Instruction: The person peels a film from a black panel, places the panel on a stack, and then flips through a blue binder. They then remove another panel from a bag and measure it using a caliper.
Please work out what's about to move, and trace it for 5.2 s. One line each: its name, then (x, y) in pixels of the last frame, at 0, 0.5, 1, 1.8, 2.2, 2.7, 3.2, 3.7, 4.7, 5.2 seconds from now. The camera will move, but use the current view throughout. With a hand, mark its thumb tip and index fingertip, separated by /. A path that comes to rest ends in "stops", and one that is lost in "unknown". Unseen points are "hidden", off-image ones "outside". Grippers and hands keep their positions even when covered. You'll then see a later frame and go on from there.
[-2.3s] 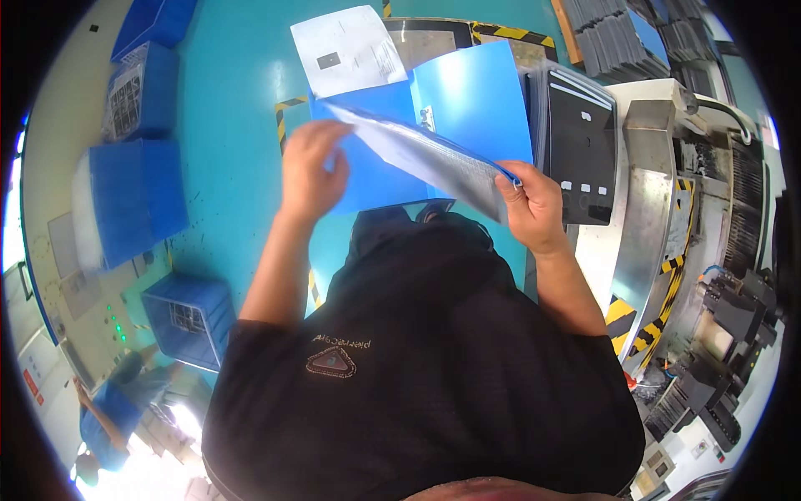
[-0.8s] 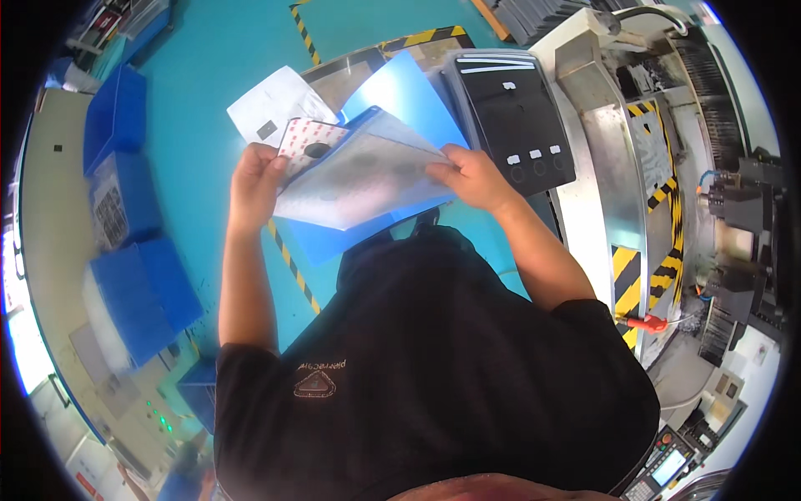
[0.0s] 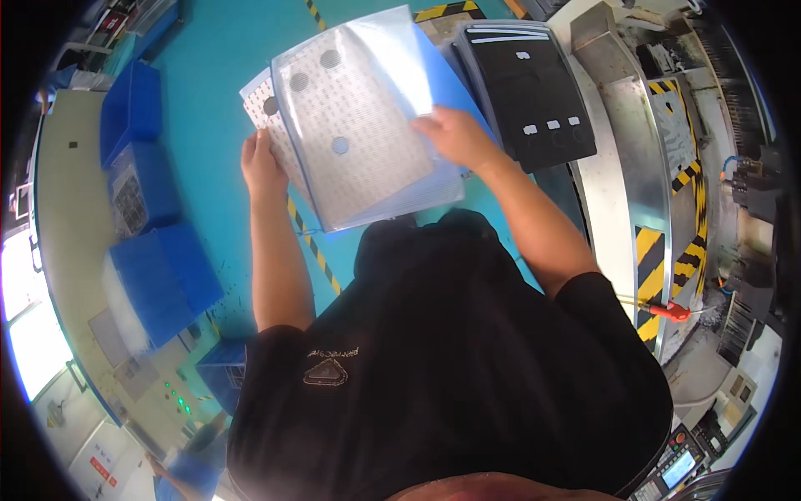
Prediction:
clear mesh pouch with blue zipper: (365, 123) (405, 162) (461, 236) (419, 345) (419, 349) (452, 341) (461, 346) (449, 357) stops
panel with red-printed white backing: (273, 125) (308, 147) (384, 219) hidden hidden hidden hidden hidden hidden hidden
glossy black panel with white stickers: (531, 95) (535, 93) (591, 110) (429, 341) (425, 310) (464, 292) (473, 316) (455, 335) stops
left hand: (260, 131)/(267, 129) (347, 178)/(332, 150) (439, 244)/(397, 194) (415, 331)/(371, 272) (424, 355)/(373, 277) (444, 348)/(394, 267) (421, 332)/(379, 258) (382, 319)/(372, 274) stops
right hand: (420, 125)/(428, 127) (506, 163)/(518, 127) (599, 165)/(602, 139) (457, 405)/(446, 351) (367, 239)/(353, 175) (357, 225)/(362, 204) (368, 250)/(373, 234) (369, 283)/(374, 272) stops

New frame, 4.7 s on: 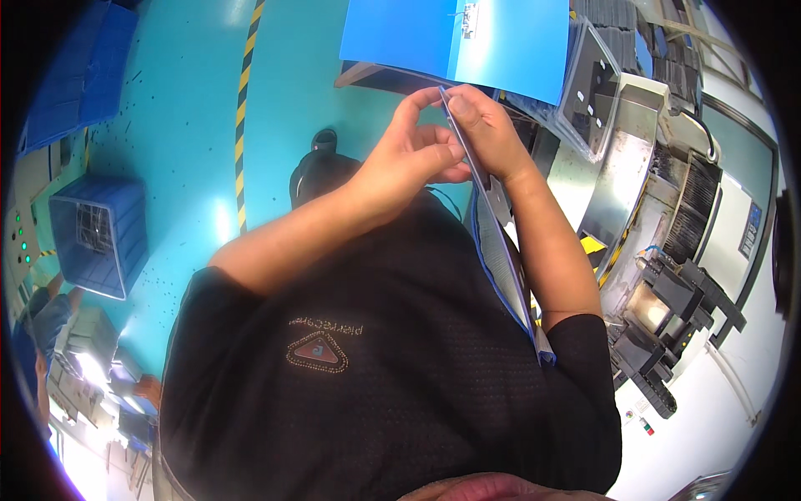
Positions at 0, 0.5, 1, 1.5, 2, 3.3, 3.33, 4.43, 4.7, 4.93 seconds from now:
clear mesh pouch with blue zipper: (496, 238) (495, 239) (496, 234) (506, 223) (509, 211) (489, 228) stops
glossy black panel with white stickers: (499, 215) (499, 216) (501, 218) (513, 208) (529, 181) (495, 218) stops
left hand: (459, 148)/(443, 97) (460, 150)/(443, 96) (469, 160)/(449, 92) (488, 151)/(460, 58) (491, 92)/(466, 38) (462, 173)/(449, 70) (461, 172)/(449, 71) (445, 151)/(434, 91) (448, 152)/(438, 92) (455, 153)/(441, 94)
right hand: (450, 100)/(438, 102) (451, 100)/(435, 101) (459, 94)/(441, 96) (473, 61)/(454, 78) (491, 38)/(470, 52) (481, 182)/(467, 129) (481, 181)/(466, 130) (465, 163)/(449, 125) (466, 127)/(455, 123) (458, 133)/(458, 129)

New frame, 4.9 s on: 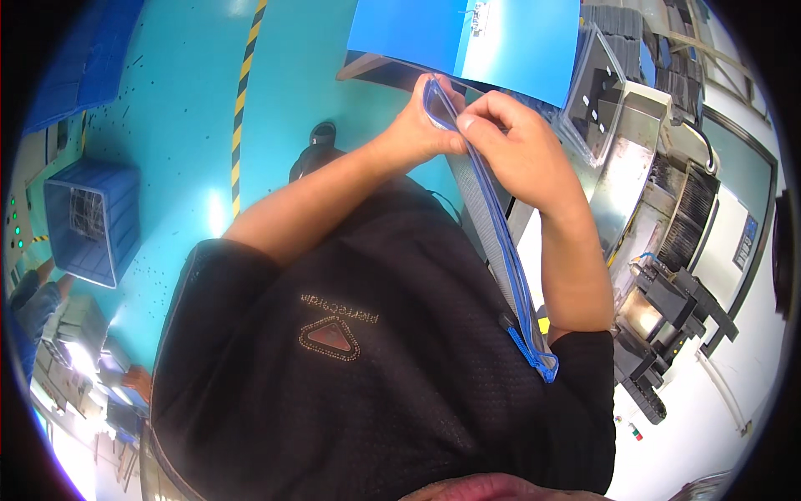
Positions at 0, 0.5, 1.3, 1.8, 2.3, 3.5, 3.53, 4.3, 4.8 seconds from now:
clear mesh pouch with blue zipper: (491, 228) (489, 225) (491, 222) (492, 218) (501, 212) (521, 265) stops
glossy black panel with white stickers: (501, 219) (500, 218) (500, 212) (501, 209) (511, 205) (549, 202) (549, 203) (548, 202) (541, 203)
right hand: (469, 128)/(468, 124) (488, 179)/(468, 125) (492, 175)/(471, 122) (491, 172)/(470, 120) (515, 139)/(501, 134) (577, 146)/(563, 136) (578, 146)/(564, 136) unknown

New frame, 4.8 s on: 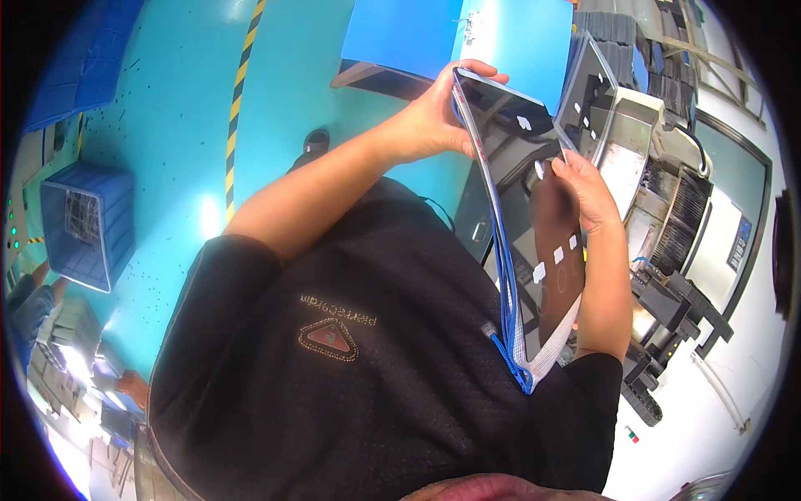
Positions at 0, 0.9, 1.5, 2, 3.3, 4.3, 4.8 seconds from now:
clear mesh pouch with blue zipper: (506, 269) (503, 272) (509, 277) (502, 264) (497, 270) (504, 251) (503, 249)
panel with red-printed white backing: (481, 157) (480, 160) (480, 169) (485, 190) (487, 199) hidden hidden
glossy black panel with white stickers: (531, 210) (529, 210) (544, 200) (547, 199) (529, 209) (524, 196) (524, 194)
left hand: (478, 162)/(492, 67) (482, 163)/(497, 68) (480, 182)/(498, 74) (485, 205)/(512, 98) (485, 213)/(504, 109) (469, 156)/(469, 80) (469, 147)/(470, 77)
right hand: (556, 159)/(542, 153) (556, 161)/(542, 153) (572, 149)/(563, 136) (580, 154)/(575, 126) (557, 161)/(548, 136) (544, 146)/(535, 151) (542, 145)/(535, 156)

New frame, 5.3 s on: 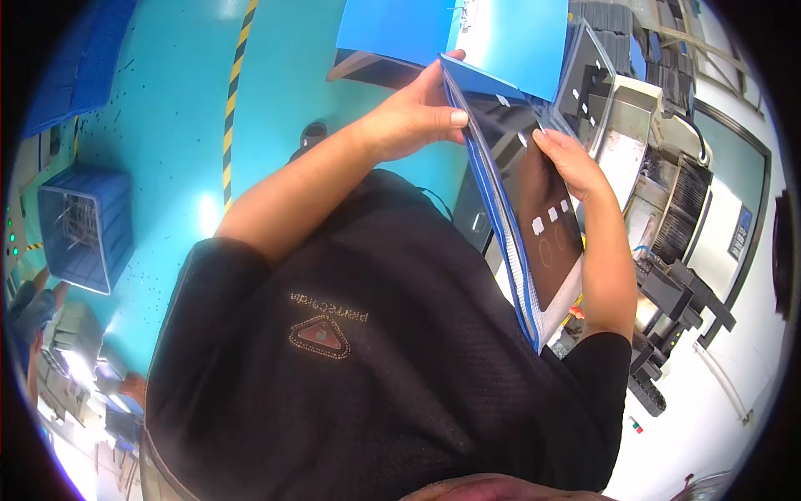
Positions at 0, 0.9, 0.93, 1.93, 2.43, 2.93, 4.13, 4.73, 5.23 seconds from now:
clear mesh pouch with blue zipper: (501, 225) (485, 204) (485, 204) (480, 195) (486, 194) (487, 194) (413, 347) (405, 353) (439, 368)
glossy black panel with white stickers: (526, 185) (494, 189) (494, 189) (495, 179) (497, 178) (498, 178) (441, 336) (433, 344) (463, 350)
left hand: (469, 117)/(465, 60) (460, 105)/(452, 41) (460, 106)/(452, 40) (462, 102)/(460, 40) (472, 102)/(463, 40) (474, 109)/(468, 44) (495, 325)/(498, 310) (464, 338)/(464, 333) (480, 339)/(481, 334)
right hand: (536, 131)/(526, 146) (483, 143)/(463, 158) (483, 143)/(463, 158) (493, 134)/(476, 142) (492, 133)/(477, 144) (490, 135)/(476, 147) (456, 327)/(439, 316) (444, 347)/(427, 338) (478, 483)/(468, 493)

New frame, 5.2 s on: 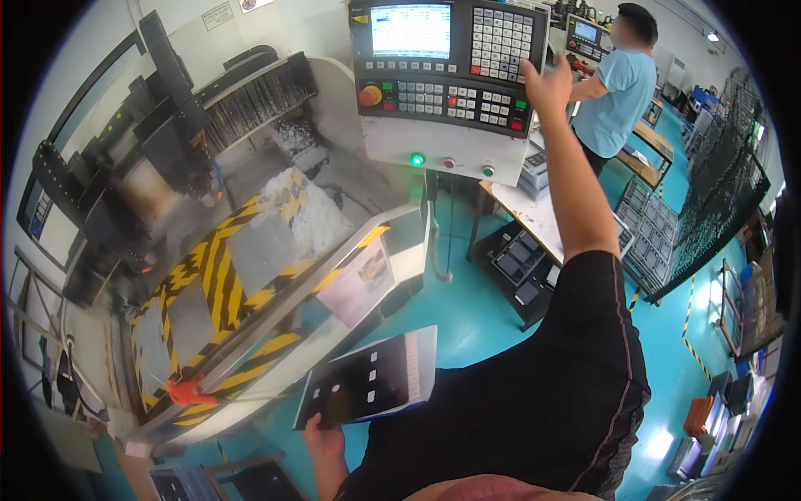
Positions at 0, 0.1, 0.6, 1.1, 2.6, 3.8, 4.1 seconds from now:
clear mesh pouch with blue zipper: (407, 369) (410, 362) (417, 348) (421, 352) (403, 360) (369, 362) (368, 364)
glossy black panel with white stickers: (355, 385) (359, 379) (367, 366) (368, 368) (356, 344) (344, 351) (343, 353)
left hand: (317, 416)/(318, 397) (322, 413)/(321, 398) (329, 398)/(332, 385) (331, 399)/(332, 386) (323, 363)/(293, 349) (313, 370)/(278, 365) (306, 372)/(277, 366)
right hand: (524, 61)/(558, 54) (512, 50)/(555, 40) (517, 50)/(547, 40) (521, 52)/(538, 41) (381, 318)/(389, 323) (369, 334)/(373, 343) (366, 334)/(373, 344)

